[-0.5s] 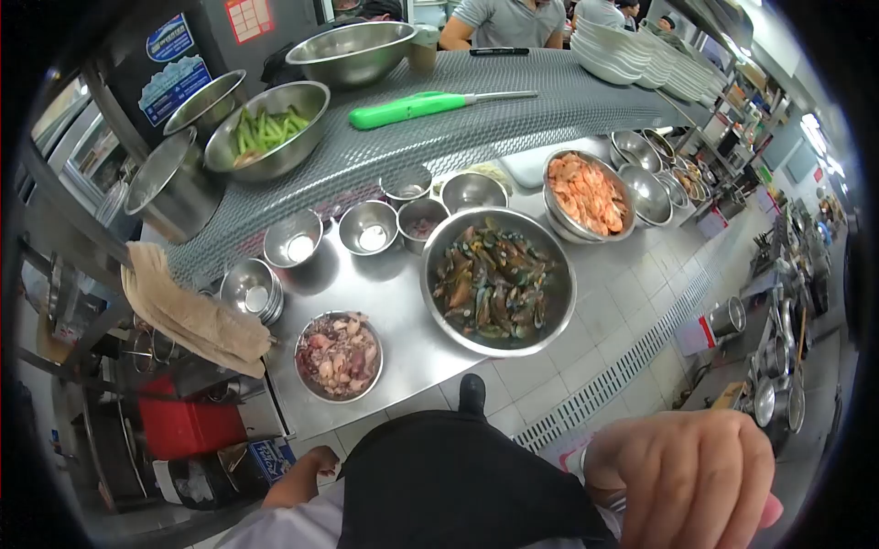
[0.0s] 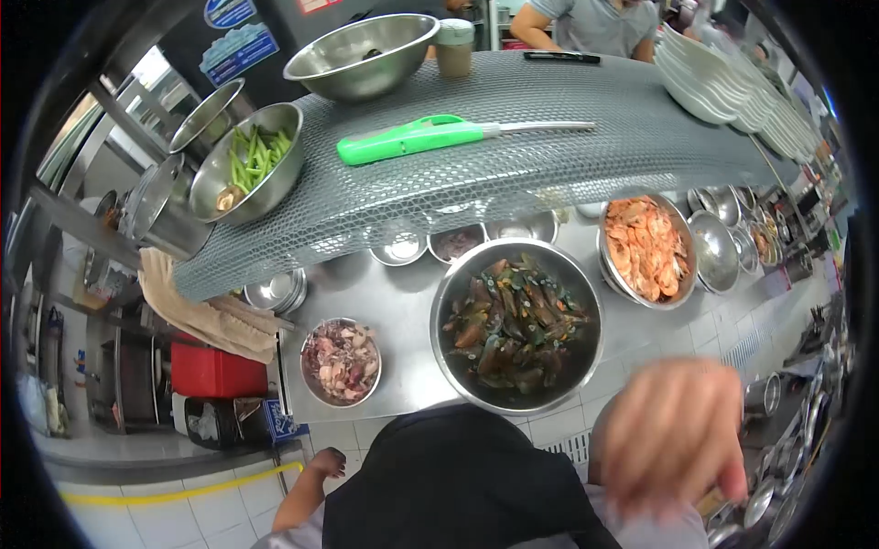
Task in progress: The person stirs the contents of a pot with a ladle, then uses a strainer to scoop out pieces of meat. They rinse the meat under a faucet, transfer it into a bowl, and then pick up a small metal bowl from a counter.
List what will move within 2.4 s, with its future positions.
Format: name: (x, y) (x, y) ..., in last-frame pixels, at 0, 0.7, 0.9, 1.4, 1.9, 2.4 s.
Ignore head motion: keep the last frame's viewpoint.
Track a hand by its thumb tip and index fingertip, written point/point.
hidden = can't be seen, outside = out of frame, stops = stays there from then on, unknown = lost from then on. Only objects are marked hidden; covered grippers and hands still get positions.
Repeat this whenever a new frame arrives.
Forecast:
small empty metal bowl: (522, 222) (522, 222) (527, 207) (523, 389) (465, 532) outside
left hand: (344, 463)/(347, 462) (377, 518)/(375, 516) (347, 499)/(347, 497) (210, 304)/(193, 287) (318, 462)/(316, 454) outside
right hand: (727, 462)/(682, 472) (553, 197)/(556, 193) (565, 184)/(566, 181) (599, 385)/(603, 392) (483, 545)/(485, 544) outside

